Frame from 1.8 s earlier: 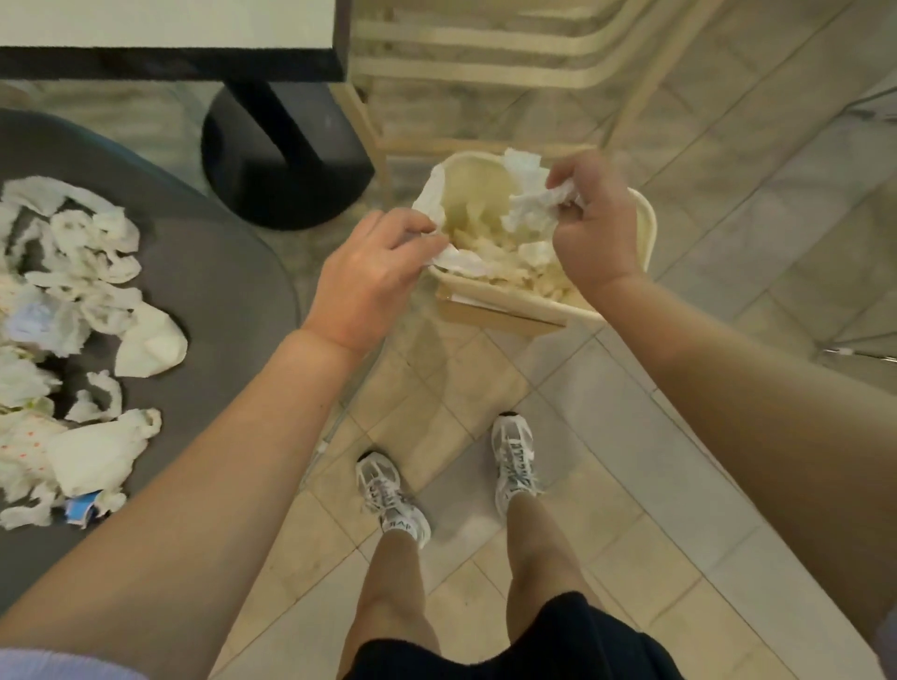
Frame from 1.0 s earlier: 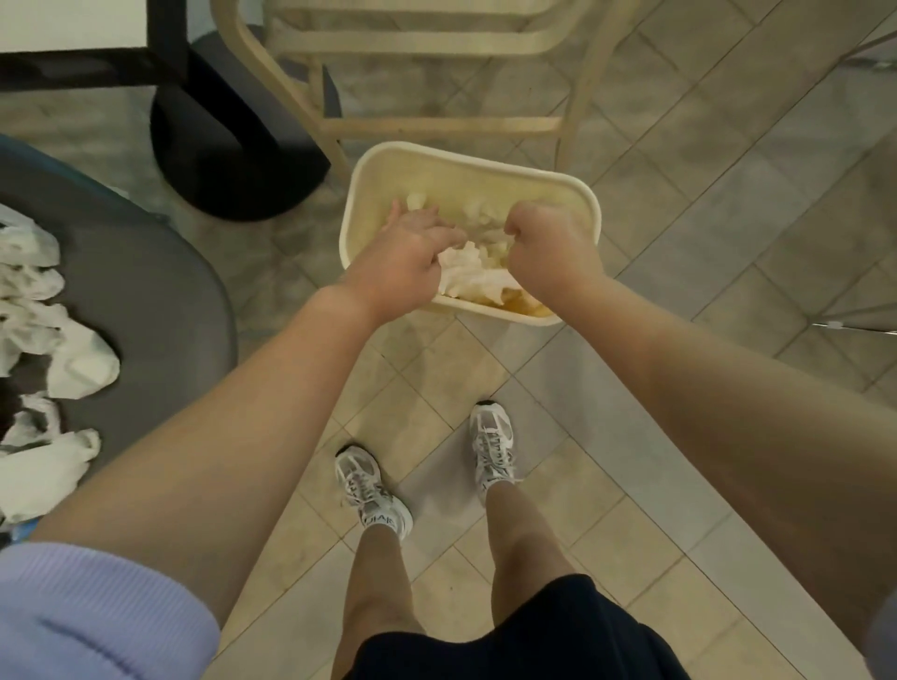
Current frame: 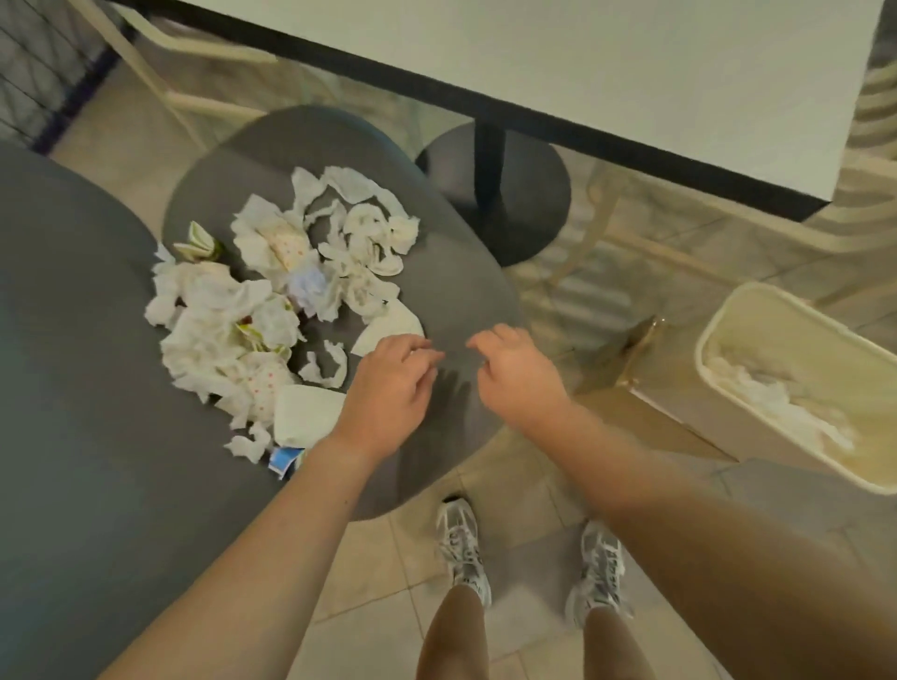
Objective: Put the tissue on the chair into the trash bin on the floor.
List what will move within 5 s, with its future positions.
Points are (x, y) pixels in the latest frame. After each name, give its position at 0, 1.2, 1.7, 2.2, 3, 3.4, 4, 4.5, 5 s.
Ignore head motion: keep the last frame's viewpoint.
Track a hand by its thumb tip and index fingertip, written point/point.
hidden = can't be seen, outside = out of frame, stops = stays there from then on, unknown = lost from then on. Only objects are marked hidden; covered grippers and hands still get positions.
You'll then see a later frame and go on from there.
flattened white paper cup: (388, 327) (397, 325) (510, 319) (768, 357) (736, 344) (722, 338) stops
folded white paper cup: (306, 415) (328, 355) (467, 334) (797, 362) hidden hidden hidden hidden hidden
small curled tissue scrap: (325, 366) (325, 366) (325, 366) (325, 366) (325, 366) (325, 366) (325, 366) (325, 366) (376, 428)
blue wrapper with tissue scraps: (285, 460) (285, 460) (285, 460) (285, 460) (285, 460) (285, 460) (285, 460) (315, 439) (347, 417)
left hand: (433, 370)/(439, 360) (326, 351)/(327, 340) (470, 336)/(467, 329) (771, 364)/(779, 351) (775, 364)/(795, 362) (697, 356)/(709, 352) (394, 383)/(399, 373) (325, 451)/(287, 402) (317, 448)/(323, 442)
right hand: (486, 364)/(472, 347) (409, 355)/(409, 338) (523, 359)/(524, 337) (790, 406)/(796, 388) (876, 408)/(846, 392) (805, 379)/(768, 379) (458, 374)/(439, 355) (358, 414)/(326, 384) (406, 416)/(391, 422)

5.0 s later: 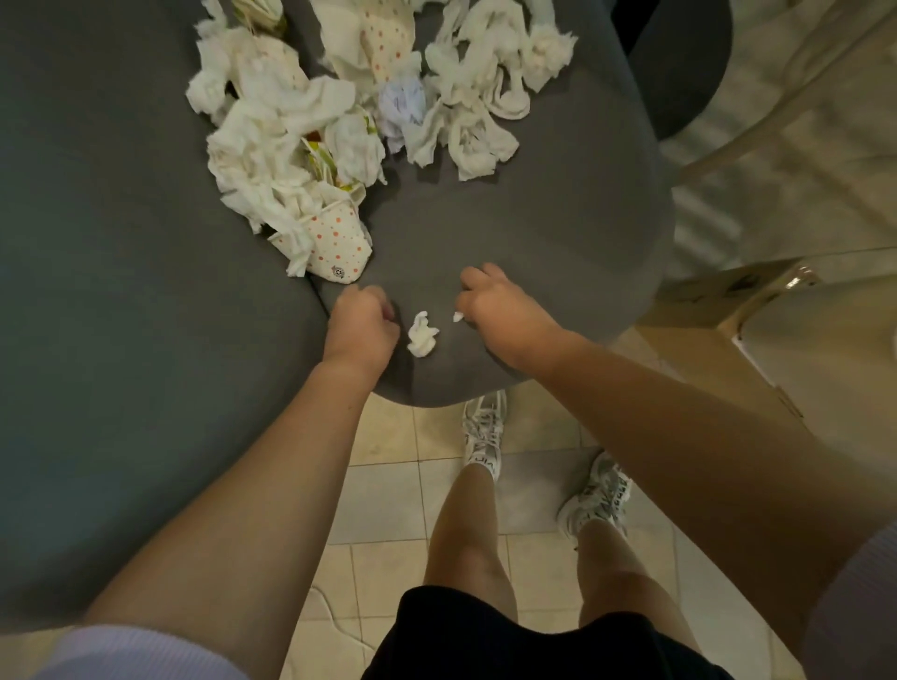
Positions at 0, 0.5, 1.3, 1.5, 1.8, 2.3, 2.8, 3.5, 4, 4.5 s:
small curled tissue scrap: (458, 315) (565, 301) (700, 318) (894, 329) hidden hidden hidden hidden hidden hidden
blue wrapper with tissue scraps: (429, 293) (477, 276) (670, 291) outside outside hidden hidden hidden hidden hidden
crumpled white tissue wad: (479, 142) (479, 142) (479, 142) (479, 142) (479, 142) (479, 142) (479, 142) (479, 142) (495, 173) (474, 181)
twisted white tissue wad: (493, 63) (493, 63) (493, 63) (493, 63) (493, 63) (493, 63) (493, 63) (493, 63) (500, 102) (511, 162)
left hand: (382, 320)/(388, 315) (451, 277)/(483, 259) (664, 278)/(653, 274) (887, 291)/(883, 283) outside outside (827, 299)/(869, 264) (476, 162)/(478, 118) (484, 183)/(486, 151) (462, 209)/(466, 195)
right hand: (492, 309)/(472, 312) (586, 296)/(574, 290) (731, 325)/(713, 318) outside/(895, 337) outside outside outside (540, 133)/(524, 91) (505, 127)/(499, 121) (509, 175)/(522, 181)

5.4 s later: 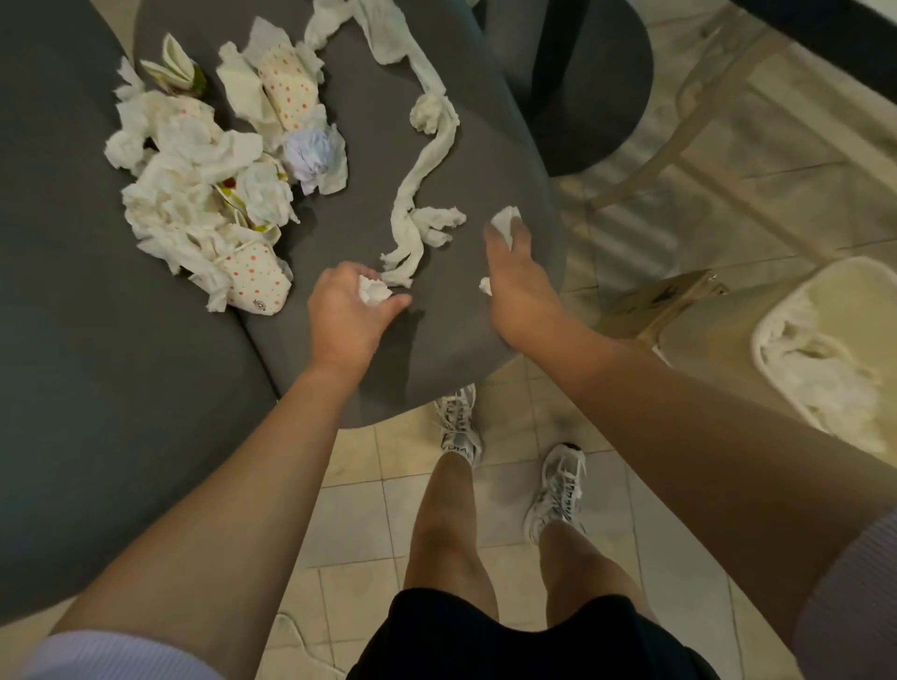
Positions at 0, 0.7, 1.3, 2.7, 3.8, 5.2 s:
crumpled white tissue wad: (373, 290) (551, 276) (835, 386) hidden hidden hidden
twisted white tissue wad: (503, 231) (600, 283) (860, 381) hidden hidden hidden
long twisted tissue strip: (432, 151) (432, 151) (432, 151) (432, 151) (414, 196) (357, 195)
left hand: (399, 290)/(373, 276) (566, 298)/(551, 297) outside/(804, 388) (564, 288)/(564, 242) (387, 231)/(381, 229) (344, 171)/(363, 159)
right hand: (505, 297)/(491, 230) (592, 268)/(607, 276) outside/(895, 358) (610, 276)/(619, 246) (459, 251)/(444, 233) (348, 226)/(363, 175)

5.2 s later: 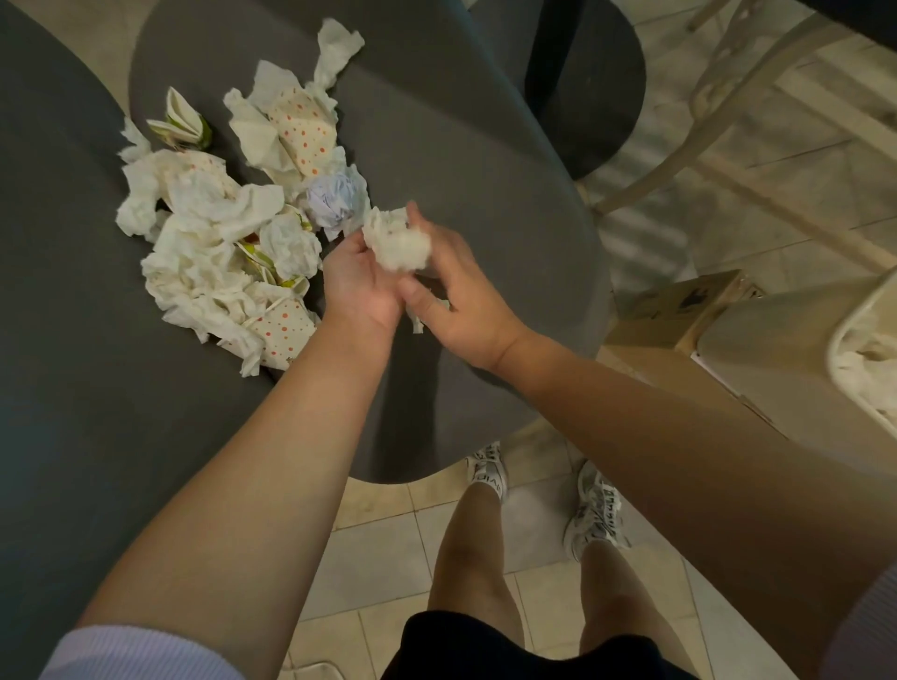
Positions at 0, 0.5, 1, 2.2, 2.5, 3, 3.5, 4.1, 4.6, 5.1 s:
long twisted tissue strip: (398, 244) (457, 236) (475, 250) (499, 259) (504, 262) (640, 269) outside outside hidden hidden
small white tissue wad: (459, 145) (459, 145) (459, 145) (429, 250) (461, 289) (605, 276) (889, 339) hidden hidden hidden
left hand: (384, 222)/(406, 209) (462, 269)/(438, 236) (456, 282)/(471, 274) (450, 310)/(454, 248) (424, 301)/(458, 280) (602, 277)/(623, 258) outside outside (773, 396)/(807, 381) (447, 363)/(455, 319)
right hand: (399, 282)/(405, 224) (466, 247)/(444, 242) (465, 253)/(452, 234) (494, 251)/(498, 276) (508, 274)/(495, 230) (667, 298)/(668, 246) outside outside outside/(882, 403) (513, 332)/(515, 294)

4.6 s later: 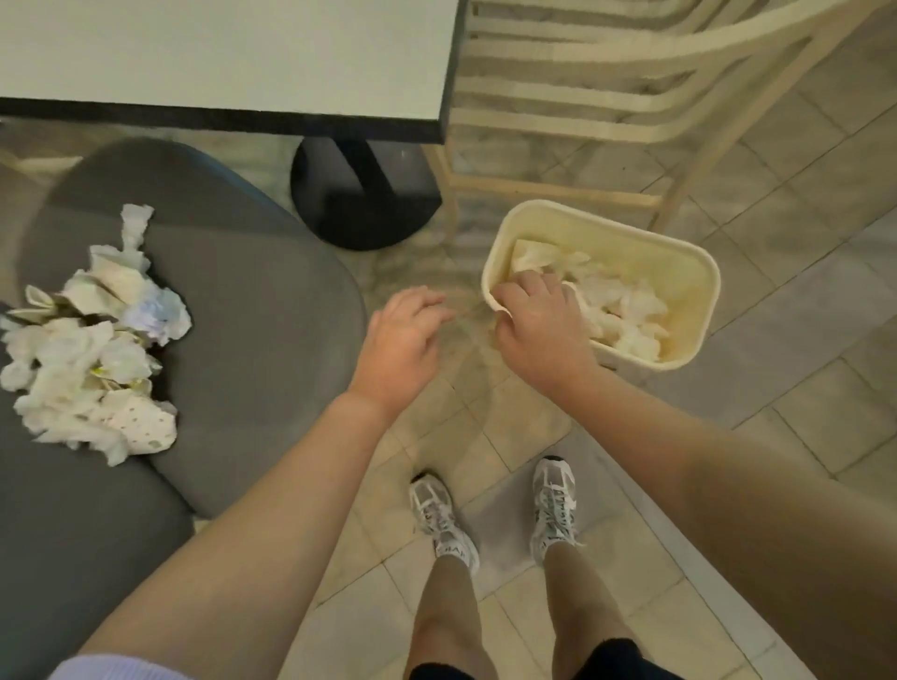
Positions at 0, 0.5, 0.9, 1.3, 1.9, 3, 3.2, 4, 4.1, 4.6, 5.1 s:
crumpled lavender paper: (157, 314) (157, 314) (157, 314) (157, 314) (185, 335) (173, 370) (190, 362) (474, 310) (549, 307) (630, 306) (602, 316)
green patterned paper cup with tissue: (122, 363) (122, 363) (122, 363) (122, 363) (140, 350) (108, 364) (118, 357) (400, 299) (458, 283) (577, 275) (560, 268)
left hand: (425, 337)/(450, 318) (209, 397)/(207, 365) (139, 391)/(130, 363) (155, 361)/(131, 331) (172, 361)/(155, 345) (145, 394)/(117, 372) (158, 398)/(129, 374) (420, 358)/(416, 327) (476, 342)/(475, 313) (588, 311)/(600, 274) (598, 319)/(607, 279)
right hand: (511, 318)/(506, 314) (223, 358)/(235, 333) (151, 359)/(151, 328) (167, 336)/(127, 313) (193, 331)/(175, 324) (182, 382)/(162, 363) (202, 376)/(180, 354) (490, 331)/(469, 294) (557, 323)/(546, 289) (637, 314)/(626, 285) (598, 315)/(602, 295)

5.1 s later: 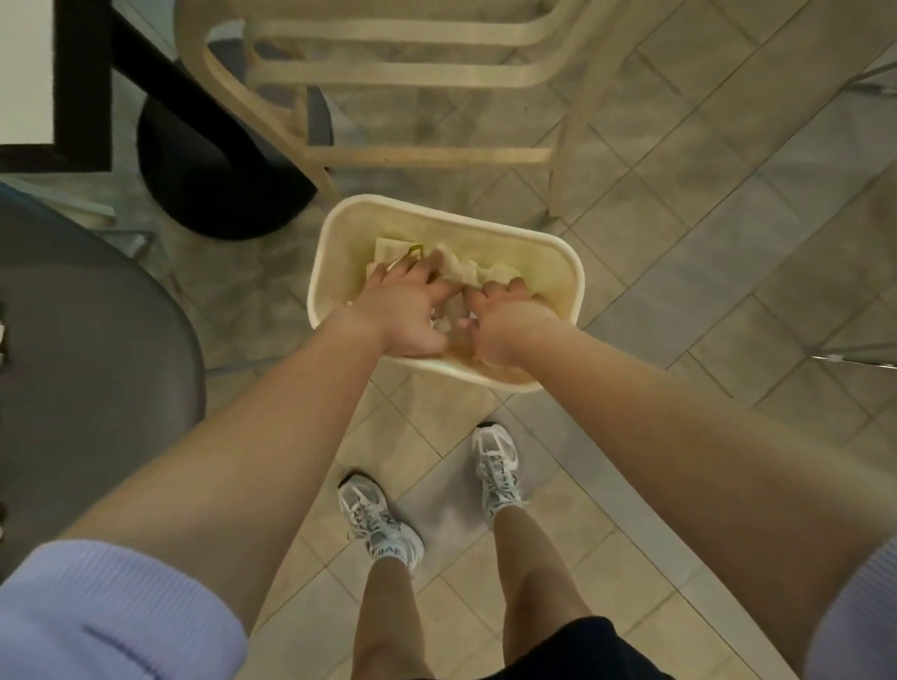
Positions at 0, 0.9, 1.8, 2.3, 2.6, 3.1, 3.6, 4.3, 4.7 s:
green patterned paper cup with tissue: (418, 266) (382, 299) (382, 299) (382, 299) (382, 299) (382, 299) (382, 299) hidden hidden
flattened polka-dot paper cup: outside outside outside outside outside outside (22, 413) (370, 284) (452, 274)
small white tissue scrap: outside outside outside outside (3, 422) outside (10, 477) (307, 323) (394, 314)
left hand: (460, 328)/(470, 275) (5, 445)/(13, 402) outside outside outside outside (0, 460)/outside (297, 336)/(302, 311) (362, 316)/(400, 286)
right hand: (462, 321)/(471, 292) (52, 419)/(91, 369) outside outside (7, 356)/outside outside (46, 432)/(40, 406) (422, 333)/(411, 324) (459, 338)/(483, 311)

